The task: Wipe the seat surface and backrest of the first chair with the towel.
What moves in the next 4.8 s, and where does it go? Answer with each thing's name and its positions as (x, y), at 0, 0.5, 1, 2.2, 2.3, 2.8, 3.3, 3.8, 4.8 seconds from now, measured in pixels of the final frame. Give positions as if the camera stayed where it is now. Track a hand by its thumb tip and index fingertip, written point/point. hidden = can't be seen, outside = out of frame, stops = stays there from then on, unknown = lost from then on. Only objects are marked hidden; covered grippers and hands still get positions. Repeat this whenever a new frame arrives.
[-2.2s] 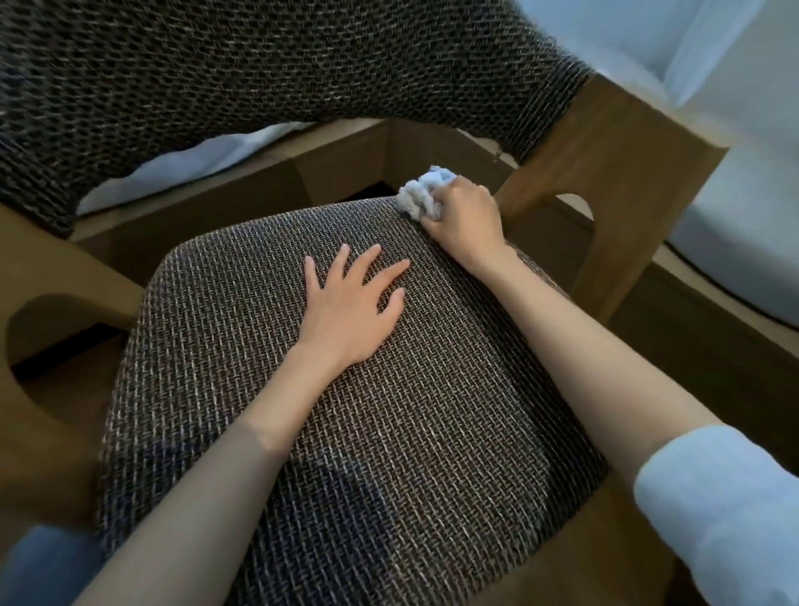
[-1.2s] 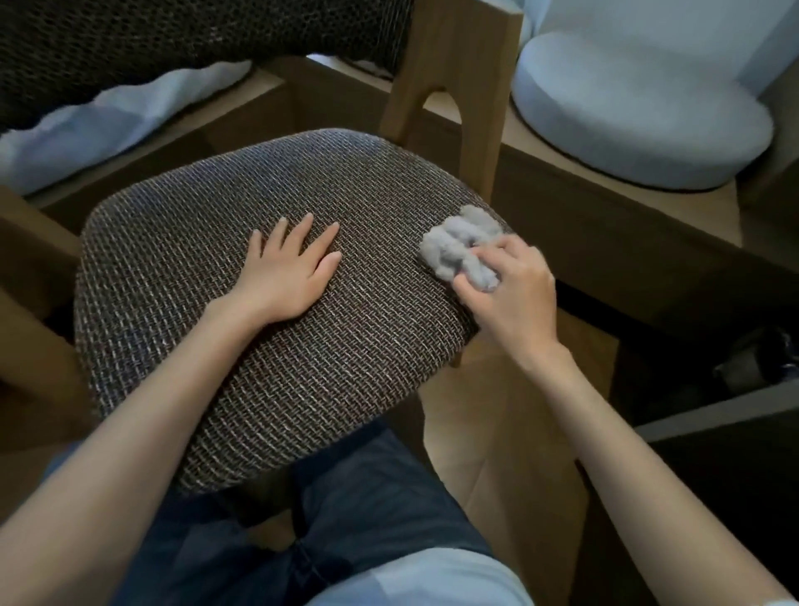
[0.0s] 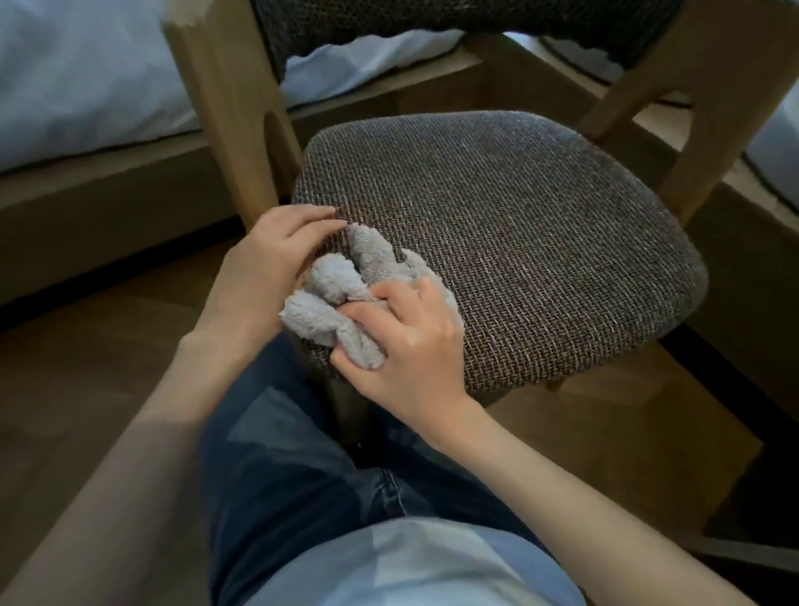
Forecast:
light grey towel: (362, 296) (471, 304) (528, 212) outside outside outside outside outside outside
left hand: (318, 265)/(337, 222) (373, 243)/(392, 213) (435, 224)/(437, 201) outside outside outside outside outside outside
right hand: (337, 327)/(349, 308) (463, 335)/(481, 330) (495, 218)/(520, 213) outside outside outside outside outside outside

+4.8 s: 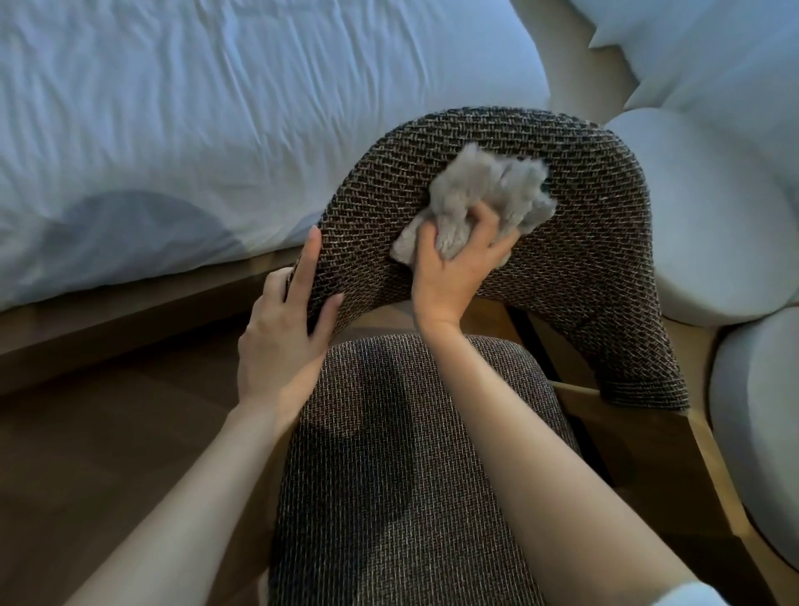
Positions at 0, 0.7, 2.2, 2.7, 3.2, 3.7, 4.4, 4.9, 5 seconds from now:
light grey towel: (474, 204) (443, 191) (392, 257) (388, 272) (347, 351) (318, 329) (300, 388) (346, 382) (390, 342)
left hand: (343, 296)/(314, 229) (322, 284)/(311, 229) (301, 276)/(297, 238) (300, 275)/(295, 238) (288, 300)/(289, 258) (271, 336)/(271, 297) (259, 360)/(261, 323) (253, 365)/(256, 331) (261, 361)/(261, 321)
right hand: (426, 218)/(459, 202) (397, 210)/(434, 181) (366, 268)/(394, 247) (375, 277)/(391, 271) (335, 347)/(344, 330) (305, 347)/(322, 321) (280, 404)/(292, 371) (342, 385)/(353, 371) (384, 354)/(397, 338)

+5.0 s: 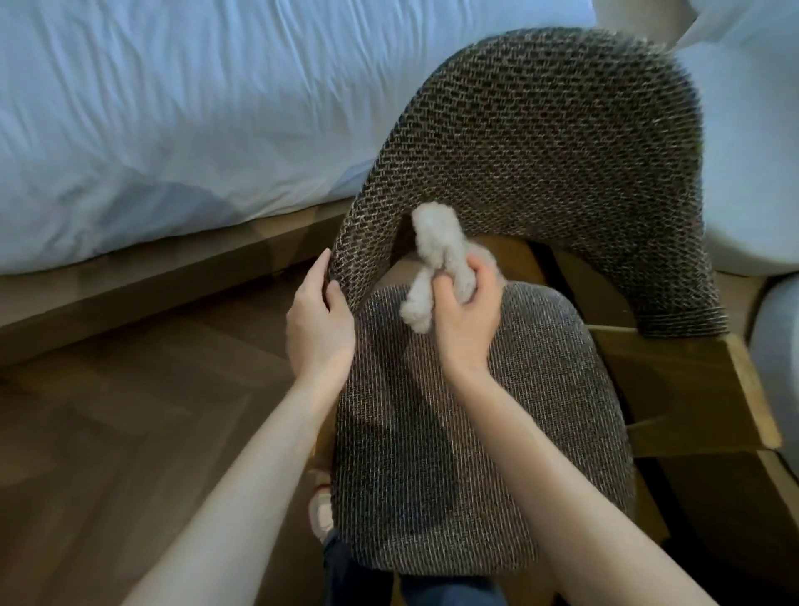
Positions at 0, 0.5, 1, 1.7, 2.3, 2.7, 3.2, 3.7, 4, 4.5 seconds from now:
light grey towel: (443, 262) (586, 87) (521, 200) (512, 248) (610, 137) (608, 199) (636, 184) (678, 195) (634, 248) (721, 201)
left hand: (331, 276)/(328, 243) (456, 99)/(426, 57) (445, 112)/(423, 61) (443, 119)/(424, 59) (533, 145)/(569, 69) (534, 163)/(590, 79) (551, 170)/(610, 76) (536, 190)/(607, 109) (552, 195)/(617, 120) (609, 207)/(641, 150)
right hand: (439, 272)/(449, 260) (529, 130)/(570, 92) (493, 218)/(519, 195) (495, 258)/(514, 232) (564, 174)/(599, 130) (574, 237)/(603, 197) (615, 206)/(622, 175) (638, 243)/(665, 194) (605, 293)/(617, 267) (722, 220)/(713, 189)

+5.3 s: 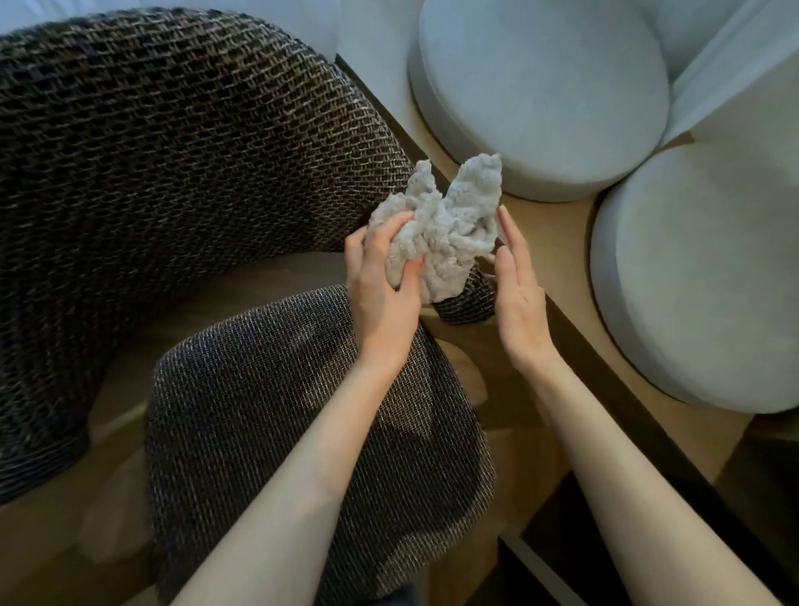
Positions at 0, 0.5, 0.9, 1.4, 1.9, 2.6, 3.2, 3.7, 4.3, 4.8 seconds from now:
light grey towel: (439, 229) (415, 247) (411, 308) (442, 284) (400, 277) (389, 282) (431, 337) (489, 371) (495, 435) (447, 429)
left hand: (414, 256)/(407, 214) (449, 265)/(396, 220) (414, 305)/(388, 278) (447, 298)/(419, 264) (399, 278)/(356, 255) (393, 273)/(359, 252) (433, 335)/(421, 310) (487, 361)/(458, 330) (497, 430)/(472, 403) (450, 415)/(417, 351)
right hand: (498, 246)/(498, 209) (487, 257)/(469, 237) (482, 260)/(465, 238) (514, 257)/(471, 248) (503, 264)/(471, 247) (493, 269)/(470, 248) (520, 310)/(491, 288) (538, 318)/(495, 315) (539, 322)/(503, 323) (516, 384)/(471, 377)

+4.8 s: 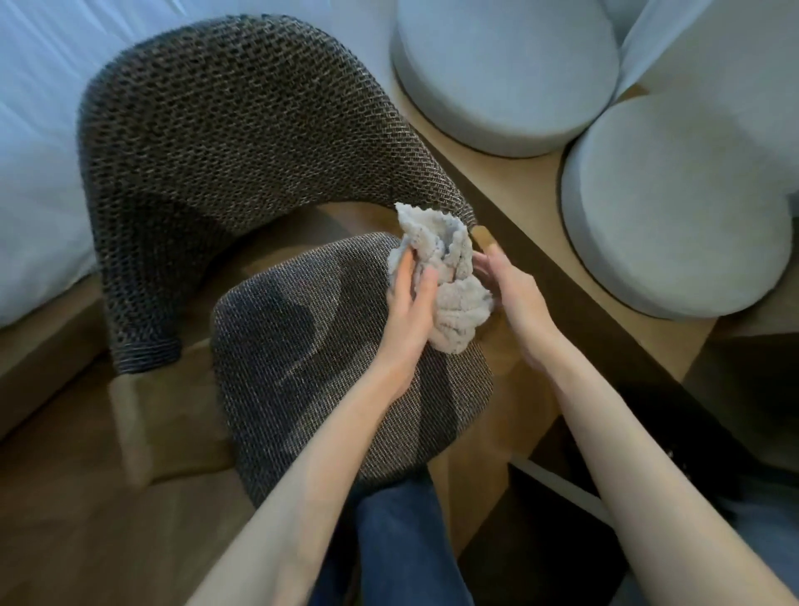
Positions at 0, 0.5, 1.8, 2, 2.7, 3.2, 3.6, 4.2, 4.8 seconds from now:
light grey towel: (439, 277) (227, 420) (177, 459) (215, 365) (155, 306) (171, 340) (213, 364) (165, 384) (174, 431)
left hand: (439, 256)/(416, 235) (160, 462)/(108, 400) (130, 398)/(152, 387) (57, 397)/(60, 364) (108, 383)/(98, 358) stops
right hand: (484, 248)/(456, 257) (329, 411)/(332, 407) (187, 453)/(220, 432) (227, 345)/(251, 343) (142, 287)/(158, 270) (169, 350)/(159, 343) (200, 351)/(217, 338) (148, 351)/(152, 332) (156, 384)/(149, 391)

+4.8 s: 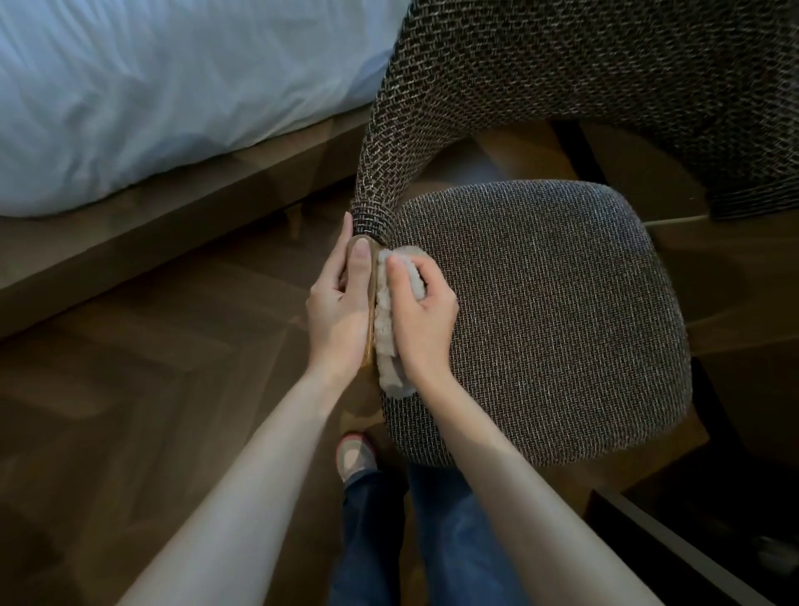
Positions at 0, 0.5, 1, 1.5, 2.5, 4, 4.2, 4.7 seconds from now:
light grey towel: (396, 319) (389, 333) (392, 352) (396, 247) (455, 421) (390, 402) (308, 447) (347, 408)
left hand: (361, 239)/(348, 211) (361, 241)/(349, 213) (361, 240)/(349, 212) (362, 244)/(351, 218) (367, 270)/(352, 244) (363, 132)/(432, 125) (326, 171)/(402, 158) (358, 252)/(396, 232)
right hand: (395, 259)/(385, 264) (398, 279)/(386, 284) (395, 307)/(386, 314) (416, 194)/(405, 201) (462, 332)/(445, 332) (415, 211)/(429, 266) (329, 267)/(401, 292) (349, 310)/(380, 314)

